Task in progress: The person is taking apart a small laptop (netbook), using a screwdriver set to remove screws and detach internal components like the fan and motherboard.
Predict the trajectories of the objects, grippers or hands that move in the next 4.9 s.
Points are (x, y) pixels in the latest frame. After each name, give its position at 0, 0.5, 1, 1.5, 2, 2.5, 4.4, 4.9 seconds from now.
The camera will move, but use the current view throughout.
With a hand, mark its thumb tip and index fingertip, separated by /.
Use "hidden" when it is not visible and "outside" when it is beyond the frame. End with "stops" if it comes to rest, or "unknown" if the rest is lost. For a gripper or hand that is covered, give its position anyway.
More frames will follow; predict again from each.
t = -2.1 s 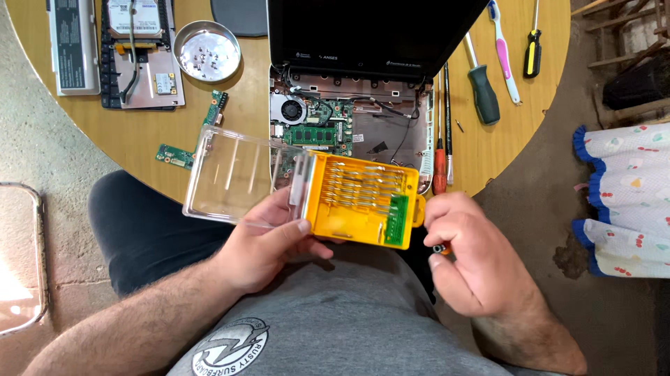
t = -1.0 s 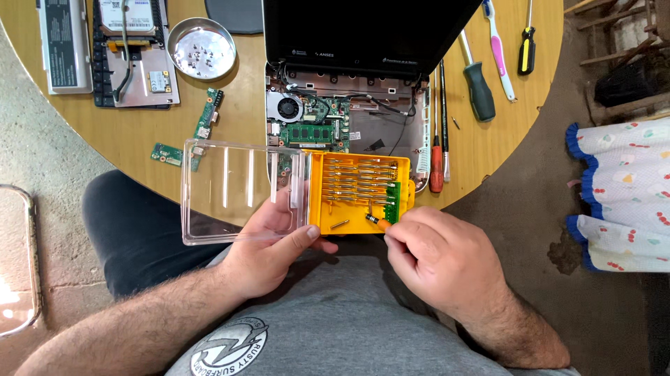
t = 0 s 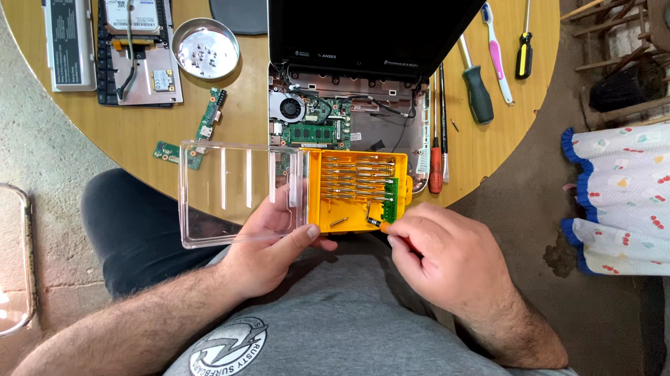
yellow screwdriver bit case with clear lid: (315, 191) (316, 193) (320, 195) (327, 203) (332, 209) (223, 146) outside outside
orange-red precision screwdriver: (388, 228) (388, 220) (395, 255) (366, 270) (354, 276) (441, 276) (516, 202) (421, 230)
small metal screwdriver bit: (367, 211) (367, 214) (369, 220) hidden hidden hidden (467, 198) (387, 226)
left hand: (316, 229)/(316, 186) (315, 232)/(315, 188) (317, 235)/(322, 191) (318, 239)/(329, 209) (327, 242)/(338, 217) (229, 190)/(209, 116) outside (379, 231)/(381, 218)
right hand: (395, 233)/(393, 231) (394, 225)/(394, 224) (388, 241)/(388, 238) (364, 244)/(386, 251) (352, 251)/(370, 256) (415, 260)/(417, 257) (479, 202)/(481, 199) (396, 226)/(398, 224)

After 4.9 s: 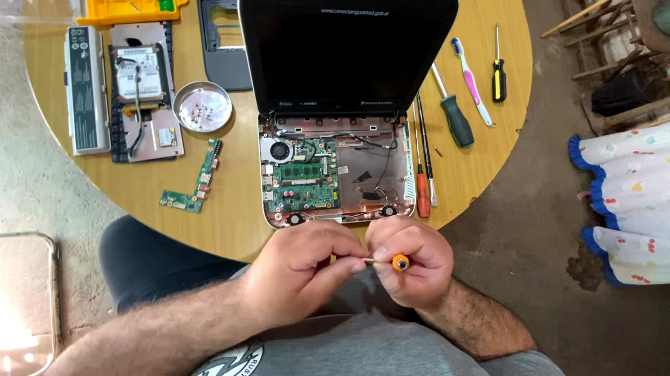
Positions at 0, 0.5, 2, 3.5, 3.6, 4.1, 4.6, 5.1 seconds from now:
orange-red precision screwdriver: (400, 262) (400, 267) (323, 202) (274, 153) (270, 151) (268, 155) (265, 145) (272, 155)
small metal screwdriver bit: (368, 260) (360, 265) (279, 202) hidden hidden hidden hidden hidden
left hand: (361, 266)/(364, 252) (349, 266)/(347, 261) (294, 240)/(284, 209) (277, 218)/(265, 193) stops
right hand: (376, 260)/(379, 258) (379, 273)/(395, 255) (331, 215)/(341, 192) (285, 161)/(278, 142) (279, 158)/(276, 143) (270, 158)/(270, 153) (267, 156)/(267, 133) (261, 156)/(269, 157)

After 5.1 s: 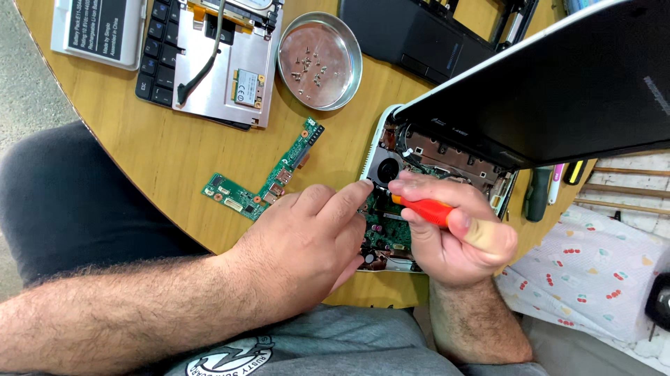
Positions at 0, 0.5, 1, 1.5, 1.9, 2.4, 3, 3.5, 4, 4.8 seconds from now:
orange-red precision screwdriver: (427, 210) (430, 203) (426, 212) (426, 209) (430, 211) (426, 215) (465, 173) (447, 157) (446, 153) (439, 153)
left hand: (359, 261)/(351, 225) (358, 259)/(352, 225) (358, 260)/(351, 225) (357, 261)/(351, 225) (360, 261)/(355, 223) (358, 257)/(354, 222) (360, 241)/(386, 186) (360, 225)/(378, 182) (353, 228)/(370, 189) (351, 226)/(377, 179)
right hand: (414, 207)/(411, 203) (412, 204)/(438, 204) (408, 207)/(415, 212) (408, 208)/(424, 206) (422, 219)/(461, 226) (415, 220)/(454, 231) (457, 187)/(524, 186) (439, 167)/(490, 161) (439, 162)/(494, 157) (439, 163)/(477, 155)

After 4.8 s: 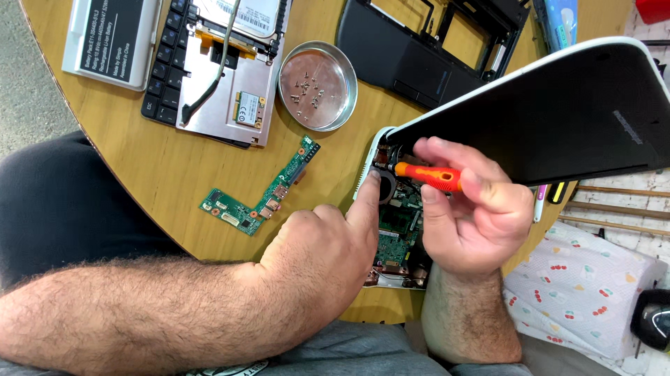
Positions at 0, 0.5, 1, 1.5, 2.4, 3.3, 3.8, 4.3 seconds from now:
orange-red precision screwdriver: (429, 175) (435, 169) (431, 178) (428, 179) (404, 167) (401, 166) (409, 168) (419, 171)
left hand: (345, 241)/(370, 197) (344, 241)/(369, 198) (347, 243)/(370, 197) (349, 243)/(371, 197) (346, 244)/(367, 214) stops
right hand: (429, 185)/(464, 179) (424, 178)/(481, 173) (423, 183)/(469, 189) (412, 178)/(450, 189) (444, 178)/(435, 189) (422, 156)/(430, 188) (407, 178)/(439, 180) (428, 184)/(428, 187)

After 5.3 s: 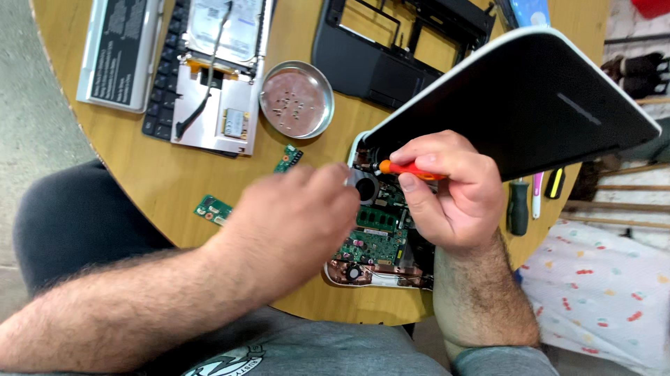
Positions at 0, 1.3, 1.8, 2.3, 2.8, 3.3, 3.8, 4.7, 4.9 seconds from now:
orange-red precision screwdriver: (408, 168) (494, 224) (499, 219) hidden hidden hidden hidden (495, 207) (468, 193)
left hand: (348, 219)/(338, 211) (368, 174)/(360, 173) (364, 173)/(360, 182) (361, 185)/(352, 174) (343, 168)/(337, 175) (338, 172)/(339, 173) (375, 174)/(354, 171) (372, 181)/(365, 157) (357, 188)/(354, 159)
right hand: (406, 172)/(423, 168) (489, 202)/(488, 211) (493, 201)/(499, 211) (493, 202)/(499, 210) (490, 203)/(495, 211) (490, 204)/(493, 212) (489, 203)/(489, 213) (483, 200)/(487, 199) (455, 194)/(465, 180)

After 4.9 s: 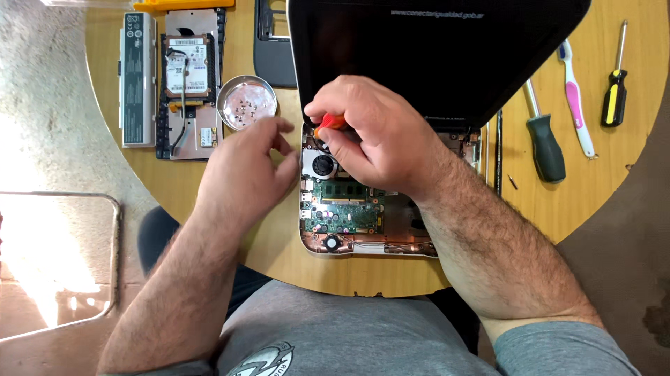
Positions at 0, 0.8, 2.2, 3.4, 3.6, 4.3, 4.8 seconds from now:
orange-red precision screwdriver: (331, 123) (295, 135) (274, 140) (287, 136) (276, 136) (276, 146) (285, 136)
left hand: (290, 156)/(289, 134) (306, 180)/(304, 167) (293, 189)/(302, 165) (293, 183)/(301, 160) (294, 186)/(303, 162) (294, 186)/(301, 168) (296, 186)/(304, 160)
right hand: (324, 128)/(311, 110) (288, 146)/(294, 123) (269, 150)/(276, 138) (281, 151)/(303, 130) (280, 140)/(283, 131) (273, 158)/(280, 144) (282, 145)/(299, 134)

